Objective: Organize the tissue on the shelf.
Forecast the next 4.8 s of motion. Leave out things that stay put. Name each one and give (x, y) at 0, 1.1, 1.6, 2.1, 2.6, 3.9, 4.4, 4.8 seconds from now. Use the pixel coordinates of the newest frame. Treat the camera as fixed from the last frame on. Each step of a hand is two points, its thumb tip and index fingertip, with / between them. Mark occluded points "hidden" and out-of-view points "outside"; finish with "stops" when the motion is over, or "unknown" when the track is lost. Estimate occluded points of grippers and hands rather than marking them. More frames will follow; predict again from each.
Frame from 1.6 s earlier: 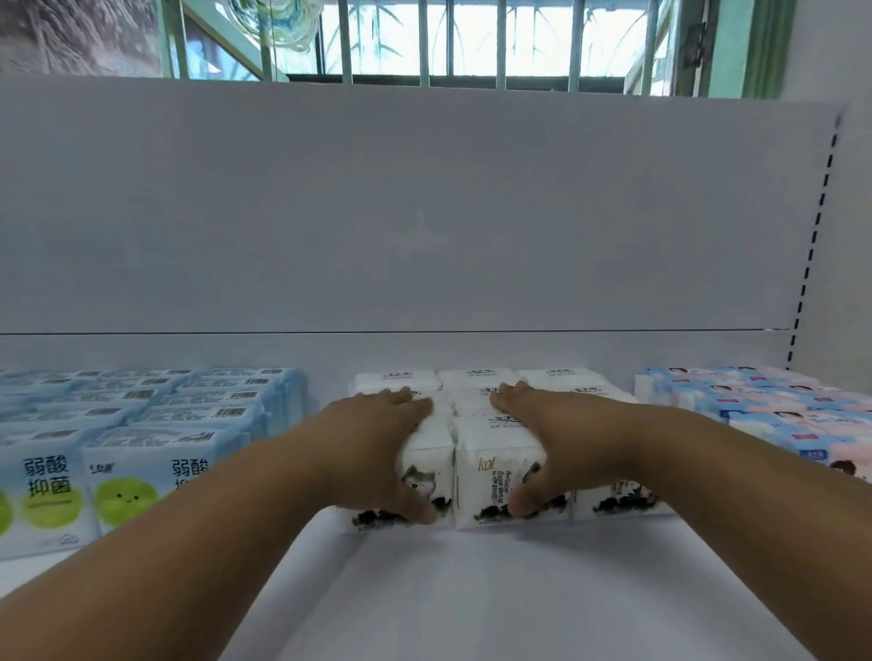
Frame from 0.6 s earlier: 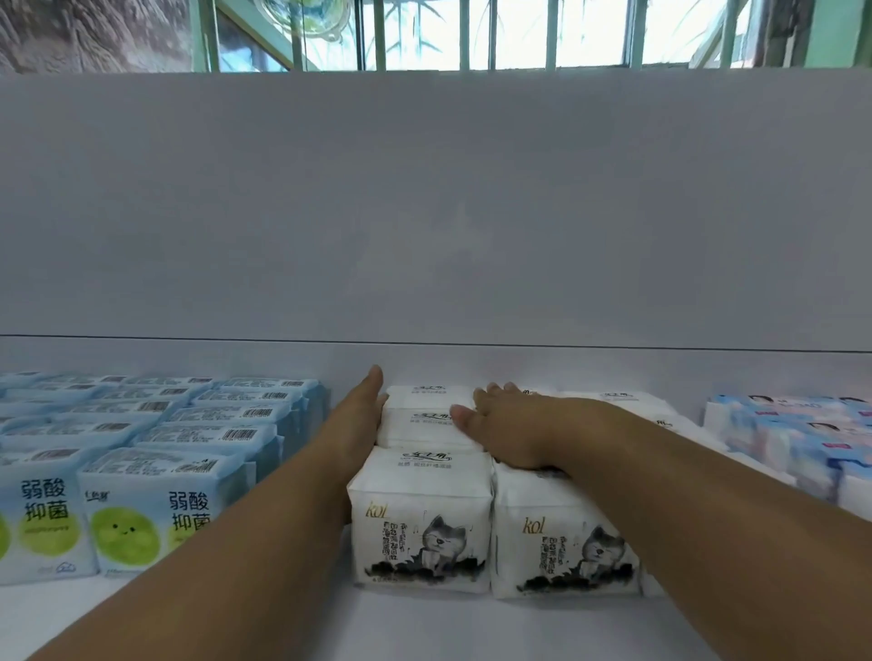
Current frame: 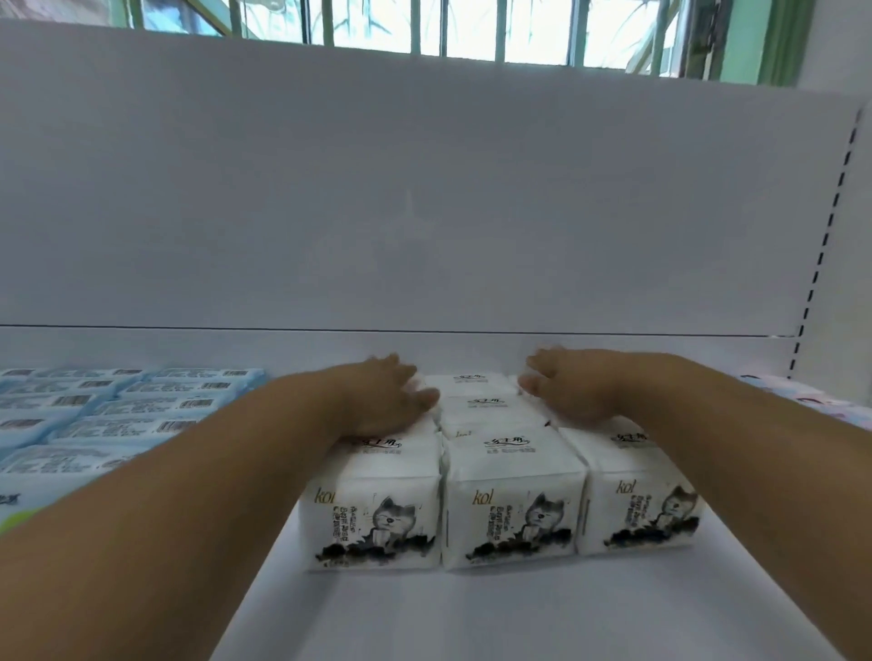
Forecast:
white tissue pack with cat print: (372, 507) (372, 507) (384, 519) (387, 508) (394, 507) (386, 512) stops
white tissue pack with cat print: (638, 493) (638, 493) (636, 500) (628, 488) (628, 486) (660, 500) stops
left hand: (436, 391)/(419, 362) (480, 421)/(463, 371) (482, 531)/(437, 375) (429, 515)/(408, 458) (435, 566)/(400, 454) (307, 355)/(352, 408) (325, 358)/(374, 396) (335, 357)/(375, 394)
right hand: (518, 379)/(527, 362) (536, 449)/(526, 378) (571, 519)/(550, 386) (634, 532)/(618, 418) (638, 538)/(626, 397) (677, 351)/(639, 408) (620, 355)/(602, 399) unknown

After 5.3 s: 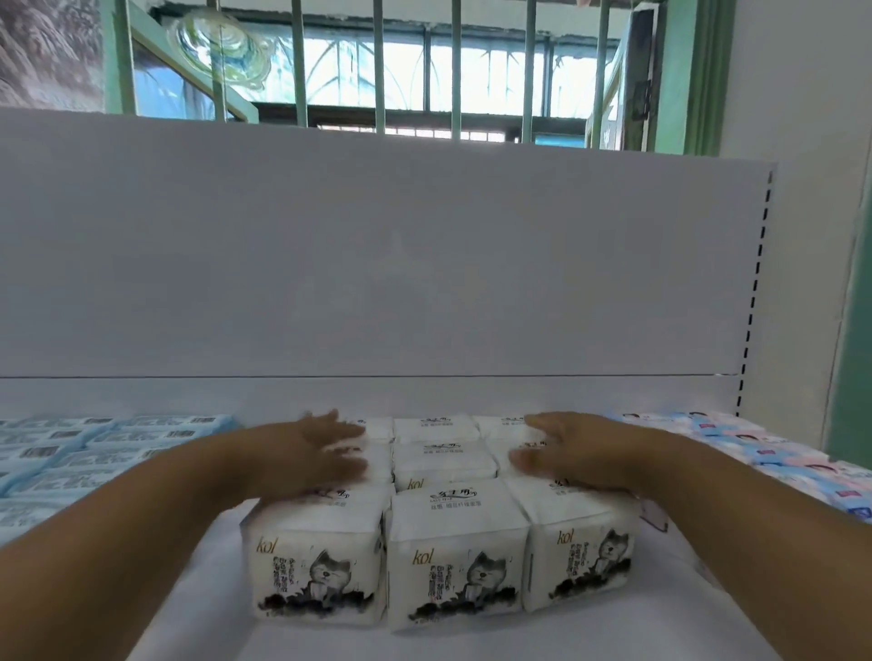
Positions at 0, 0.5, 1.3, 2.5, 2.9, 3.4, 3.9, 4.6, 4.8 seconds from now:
white tissue pack with cat print: (316, 562) (316, 562) (325, 601) (373, 594) stops
white tissue pack with cat print: (456, 559) (456, 559) (456, 559) (456, 559) (456, 559) (456, 559) (456, 559) (456, 559) (467, 542)
white tissue pack with cat print: (579, 542) (579, 542) (561, 542) (569, 534) (564, 533) (561, 537) (565, 534) stops
left hand: (365, 473)/(368, 430) (430, 509)/(422, 419) (443, 567)/(461, 439) (556, 475)/(507, 429) (543, 472)/(501, 429) (543, 474)/(501, 430) (539, 473)/(501, 429) (547, 449)/(533, 400) (491, 555)/(495, 431)
right hand: (506, 452)/(522, 417) (466, 517)/(473, 423) (540, 576)/(515, 435) (592, 390)/(554, 445) (597, 402)/(555, 447) (585, 408)/(556, 440) (598, 398)/(553, 449) (567, 436)/(565, 404) (550, 567)/(532, 437)

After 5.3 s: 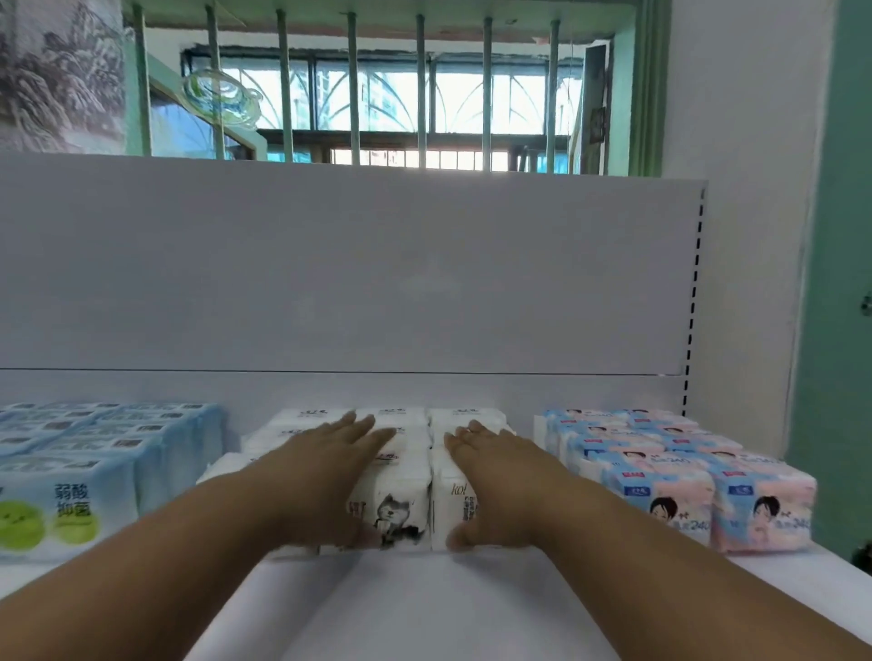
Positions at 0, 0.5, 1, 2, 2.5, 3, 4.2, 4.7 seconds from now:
white tissue pack with cat print: (266, 504) (246, 504) (213, 502) (258, 506) (256, 505) (247, 503) (238, 516) (247, 518)
white tissue pack with cat print: (470, 504) (476, 504) (476, 532) (476, 532) (476, 532) (476, 532) (476, 532) (483, 509)
left hand: (382, 526)/(396, 410) (346, 539)/(357, 419) (292, 526)/(313, 428) (243, 399)/(275, 428) (250, 405)/(288, 428) (242, 405)/(278, 433) (308, 532)/(323, 423) (355, 522)/(362, 423)
right hand: (444, 533)/(441, 422) (435, 533)/(437, 424) (369, 544)/(391, 424) (331, 418)/(348, 402) (297, 430)/(334, 406) (291, 418)/(318, 400) (351, 532)/(372, 426) (426, 544)/(437, 420)

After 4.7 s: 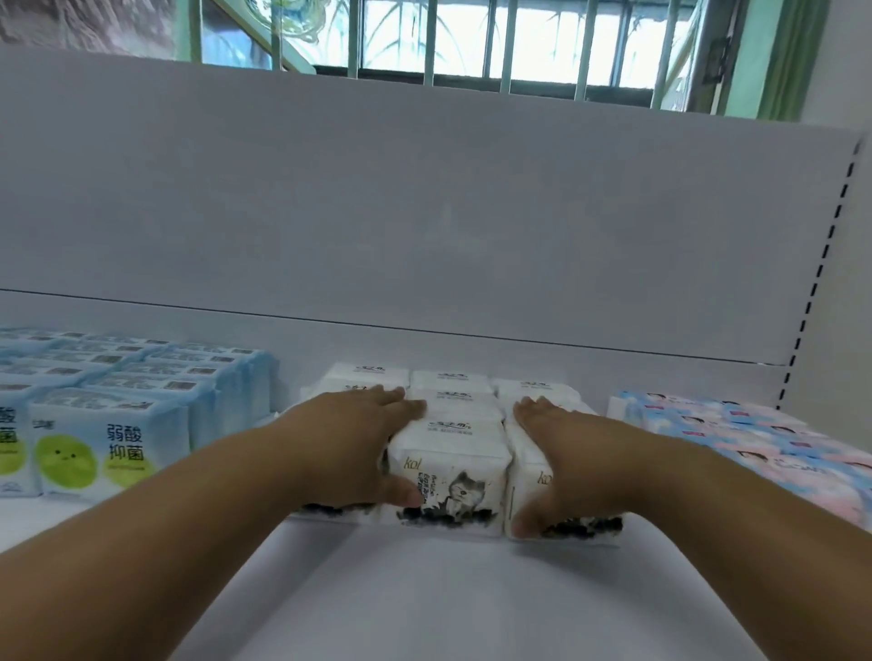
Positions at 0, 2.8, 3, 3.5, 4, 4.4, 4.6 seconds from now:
white tissue pack with cat print: (334, 491) (334, 491) (334, 491) (333, 462) (339, 473) (345, 467) (345, 467)
white tissue pack with cat print: (561, 493) (572, 491) (572, 491) (554, 482) (565, 495) (582, 545) (582, 545)
left hand: (428, 495)/(433, 387) (261, 352)/(299, 372) (300, 449)/(304, 400) (357, 494)/(328, 414) (342, 483)/(360, 394) (341, 493)/(346, 383) (261, 488)/(270, 377)
right hand: (510, 530)/(516, 391) (596, 376)/(570, 406) (601, 397)/(582, 397) (530, 484)/(564, 405) (534, 520)/(513, 407) (476, 523)/(480, 380) (325, 520)/(350, 367)

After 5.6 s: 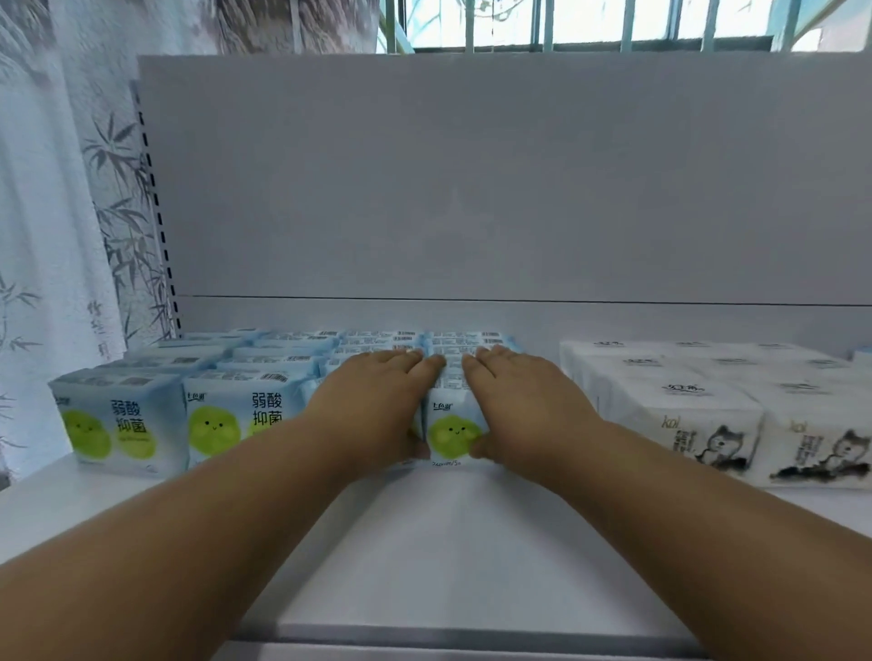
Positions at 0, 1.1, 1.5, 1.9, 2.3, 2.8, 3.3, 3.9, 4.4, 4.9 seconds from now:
blue tissue pack with green smiley: (120, 423) (120, 423) (120, 423) (169, 425) (191, 421) (166, 416) (144, 417) (160, 418) (189, 420) (156, 419)
left hand: (445, 440)/(452, 331) (281, 442)/(314, 334) (270, 436)/(298, 322) (163, 453)/(209, 341) (177, 429)/(202, 355) (142, 441)/(168, 349) (53, 315)/(119, 340) (95, 319)/(137, 335) (122, 320)/(175, 337) (121, 317)/(190, 344)
right hand: (464, 439)/(459, 343) (353, 446)/(335, 338) (311, 445)/(312, 325) (228, 443)/(236, 344) (228, 437)/(236, 359) (154, 437)/(178, 354) (132, 437)/(159, 364) (122, 326)/(180, 321) (149, 334)/(209, 328) (101, 451)/(110, 333)

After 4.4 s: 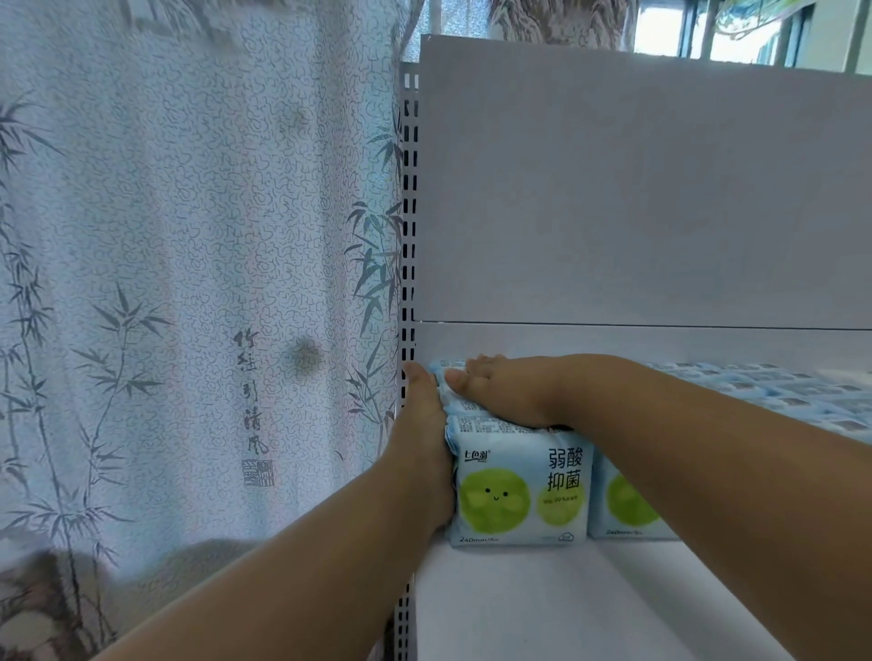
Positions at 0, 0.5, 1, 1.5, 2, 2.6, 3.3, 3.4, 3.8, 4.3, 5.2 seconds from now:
blue tissue pack with green smiley: (518, 484) (510, 487) (518, 486) (518, 485) (516, 483) (531, 480) (508, 459) stops
left hand: (413, 356)/(481, 376) (413, 352)/(487, 384) (417, 354)/(487, 378) (419, 351)/(480, 365) (546, 375)/(523, 325) (555, 505)/(576, 368) (692, 511)/(711, 365) (702, 506)/(730, 365) (729, 505)/(728, 365) (789, 491)/(811, 371) outside/(807, 364)
right hand: (444, 373)/(463, 362) (489, 540)/(428, 374) (466, 374)/(457, 346) (445, 380)/(460, 359) (536, 364)/(537, 345) (642, 525)/(577, 368) (792, 526)/(701, 375) (794, 524)/(704, 368) (774, 518)/(700, 404) outside/(797, 383) outside/(850, 320)

